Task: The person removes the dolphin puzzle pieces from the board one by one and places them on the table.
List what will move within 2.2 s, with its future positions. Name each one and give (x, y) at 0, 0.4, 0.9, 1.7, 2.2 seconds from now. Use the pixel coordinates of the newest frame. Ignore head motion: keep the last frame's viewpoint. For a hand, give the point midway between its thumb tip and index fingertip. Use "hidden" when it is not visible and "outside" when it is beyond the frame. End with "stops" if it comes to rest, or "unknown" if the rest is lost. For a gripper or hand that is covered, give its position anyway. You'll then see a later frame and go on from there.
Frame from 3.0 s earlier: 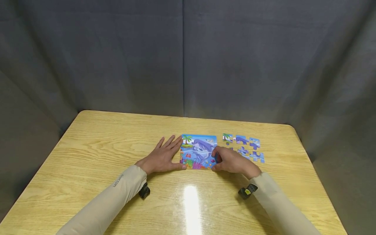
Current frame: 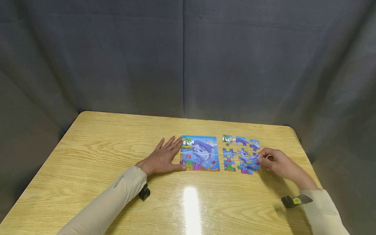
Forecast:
blue corner jigsaw piece with a red fish: (254, 164) (262, 166) (263, 169) (262, 172) (261, 172)
right hand: (254, 158) (260, 160) (263, 164) (259, 166) (258, 165)

